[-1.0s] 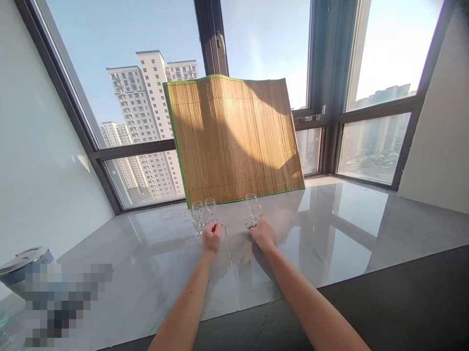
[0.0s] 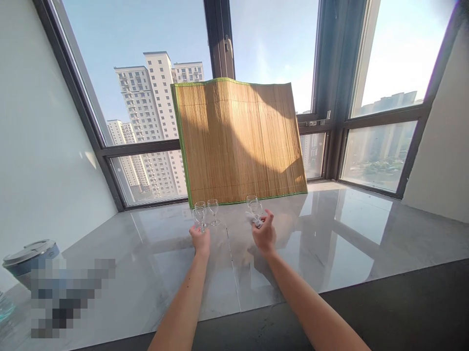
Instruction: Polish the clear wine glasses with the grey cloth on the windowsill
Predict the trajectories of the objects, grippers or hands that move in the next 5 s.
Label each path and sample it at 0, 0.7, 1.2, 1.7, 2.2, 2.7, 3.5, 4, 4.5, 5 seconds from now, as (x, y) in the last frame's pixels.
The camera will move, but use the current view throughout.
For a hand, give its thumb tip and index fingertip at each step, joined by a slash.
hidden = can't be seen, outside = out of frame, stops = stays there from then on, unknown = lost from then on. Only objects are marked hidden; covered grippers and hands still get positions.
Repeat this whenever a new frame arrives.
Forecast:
grey cloth: (257, 223) (238, 232) (249, 223) (241, 227) (245, 222) (236, 230) (241, 224) (239, 225) (249, 231) (253, 234)
clear wine glass: (199, 216) (229, 233) (232, 229) (232, 231) (227, 223) (227, 218) (238, 211) stops
left hand: (208, 231)/(197, 225) (224, 232)/(226, 231) (219, 234)/(226, 230) (218, 236)/(226, 231) (222, 231)/(224, 229) (230, 227)/(233, 229) (219, 228)/(223, 227) (212, 232)/(214, 233) (215, 232)/(212, 229) (219, 231)/(212, 230)
right hand: (258, 225)/(266, 211) (243, 235)/(241, 216) (252, 227)/(252, 212) (240, 231)/(242, 219) (245, 223)/(250, 213) (232, 236)/(235, 220) (241, 223)/(246, 211) (241, 228)/(246, 215) (255, 237)/(248, 227) (259, 236)/(253, 229)

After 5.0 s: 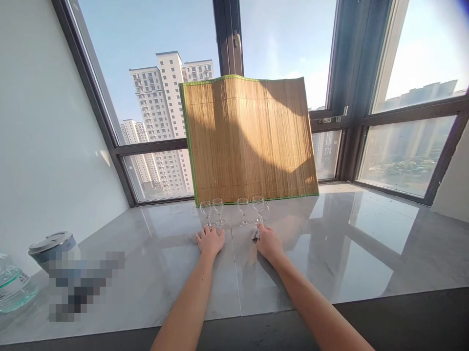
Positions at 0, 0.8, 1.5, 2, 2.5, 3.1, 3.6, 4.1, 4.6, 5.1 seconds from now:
grey cloth: (256, 235) (237, 237) (246, 223) (244, 235) (255, 219) (241, 232) (250, 222) (235, 239) (235, 238) (242, 235)
clear wine glass: (206, 212) (205, 217) (225, 231) (232, 235) (233, 223) (216, 218) (231, 223) (229, 227) (238, 217) (244, 216)
left hand: (222, 231)/(216, 229) (213, 227)/(212, 226) (220, 232)/(229, 231) (222, 235)/(230, 235) (228, 232)/(231, 229) (230, 222)/(226, 226) (237, 230)/(233, 230) (218, 237)/(221, 228) (221, 231)/(222, 223) (224, 231)/(224, 224)
right hand: (263, 238)/(257, 230) (243, 243)/(236, 226) (253, 231)/(248, 217) (241, 241)/(237, 223) (251, 222)/(256, 211) (241, 237)/(241, 224) (249, 225)/(254, 210) (238, 246)/(230, 233) (243, 246)/(238, 241) (249, 243)/(243, 235)

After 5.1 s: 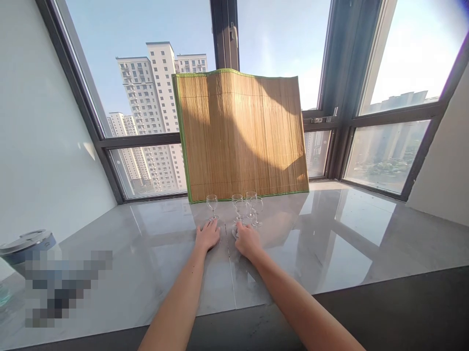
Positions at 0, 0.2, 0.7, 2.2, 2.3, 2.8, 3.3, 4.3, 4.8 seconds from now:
grey cloth: (236, 231) (236, 230) (235, 230) (221, 237) (222, 237) (233, 231) (233, 227) (235, 224) (238, 223)
clear wine glass: (212, 206) (212, 206) (212, 206) (212, 206) (212, 206) (207, 211) (205, 215) (226, 218) (231, 224)
left hand: (218, 227)/(218, 220) (218, 227)/(218, 220) (218, 228)/(220, 221) (212, 225)/(213, 226) (211, 225)/(212, 222) (214, 227)/(215, 231) (213, 230)/(213, 237) (216, 226)/(216, 233) (219, 226)/(227, 227)
right hand: (243, 238)/(238, 231) (243, 237)/(238, 230) (242, 237)/(236, 226) (232, 247)/(221, 232) (234, 247)/(223, 230) (242, 236)/(236, 218) (239, 233)/(237, 213) (240, 229)/(235, 213) (243, 225)/(238, 214)

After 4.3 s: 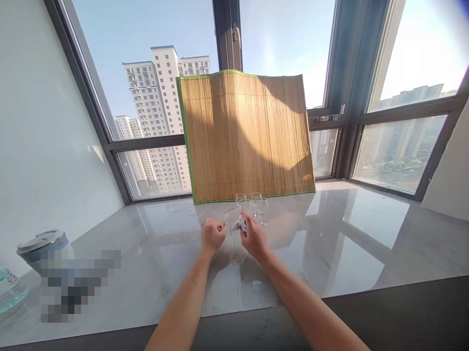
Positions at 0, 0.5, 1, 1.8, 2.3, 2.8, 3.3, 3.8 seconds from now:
grey cloth: (240, 225) (243, 224) (242, 227) (240, 227) (281, 201) (285, 211) stops
clear wine glass: (231, 218) (237, 225) (234, 227) (214, 218) (233, 222) (247, 228) (249, 225) (249, 225)
left hand: (221, 227)/(221, 234) (224, 227)/(232, 228) (222, 227)/(229, 226) (231, 219)/(236, 222) (243, 229)/(242, 236) (250, 240)/(248, 234) (250, 243)/(252, 242) (255, 247)/(258, 237)
right hand: (245, 230)/(240, 213) (248, 226)/(243, 215) (242, 232)/(239, 218) (238, 234)/(240, 218) (280, 206)/(291, 196) (284, 215)/(288, 205) stops

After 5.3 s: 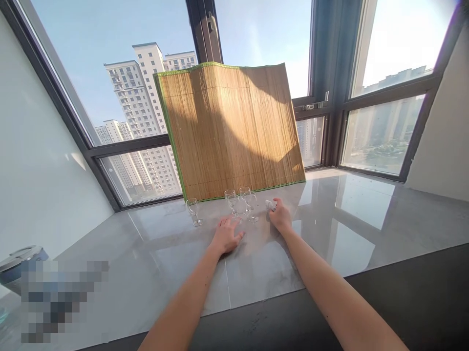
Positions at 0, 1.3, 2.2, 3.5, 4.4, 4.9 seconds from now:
grey cloth: (271, 205) (269, 207) (244, 220) (256, 212) stops
clear wine glass: (251, 205) (251, 205) (239, 221) (183, 231) stops
clear wine glass: (229, 201) (229, 201) (229, 201) (229, 201) (214, 203) (204, 205)
clear wine glass: (233, 207) (194, 217) (190, 220) stops
left hand: (243, 232)/(241, 220) (210, 234)/(203, 231) (244, 240)/(240, 228) (228, 248)/(226, 244) (227, 219)/(221, 216) (218, 221)/(213, 216)
right hand: (272, 211)/(275, 200) (271, 212)/(271, 202) (251, 224)/(245, 213) (263, 218)/(259, 207) stops

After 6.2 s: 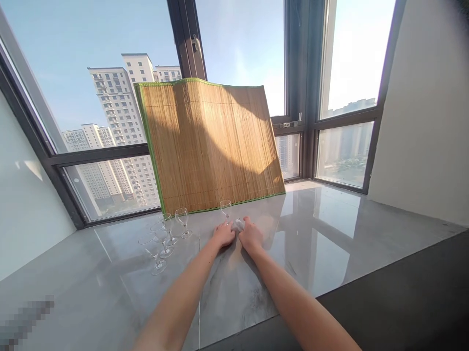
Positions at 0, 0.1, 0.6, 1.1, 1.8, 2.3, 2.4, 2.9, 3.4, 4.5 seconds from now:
grey cloth: (238, 225) (240, 225) (240, 226) (229, 236) (217, 246) (210, 254) (209, 255) (175, 254) (210, 232) (219, 222)
clear wine glass: (153, 253) (153, 253) (153, 253) (153, 253) (153, 251) (153, 249) (153, 249) (154, 246) (161, 239) (208, 235)
clear wine glass: (226, 212) (224, 212) (186, 225) (179, 227) stops
left hand: (235, 230)/(234, 223) (233, 232)/(232, 227) (200, 245)/(196, 240) (190, 258)/(191, 251) (156, 258)/(150, 254) (156, 259)/(153, 254) (157, 259)/(155, 254) (159, 258)/(160, 263) (167, 253)/(172, 249) (197, 246)/(201, 244)
right hand: (246, 232)/(244, 221) (247, 232)/(244, 221) (247, 232)/(244, 222) (233, 229)/(232, 222) (220, 247)/(223, 229) (209, 258)/(209, 238) (212, 256)/(207, 239) (181, 254)/(164, 229) (211, 232)/(214, 214) (216, 225)/(218, 212)

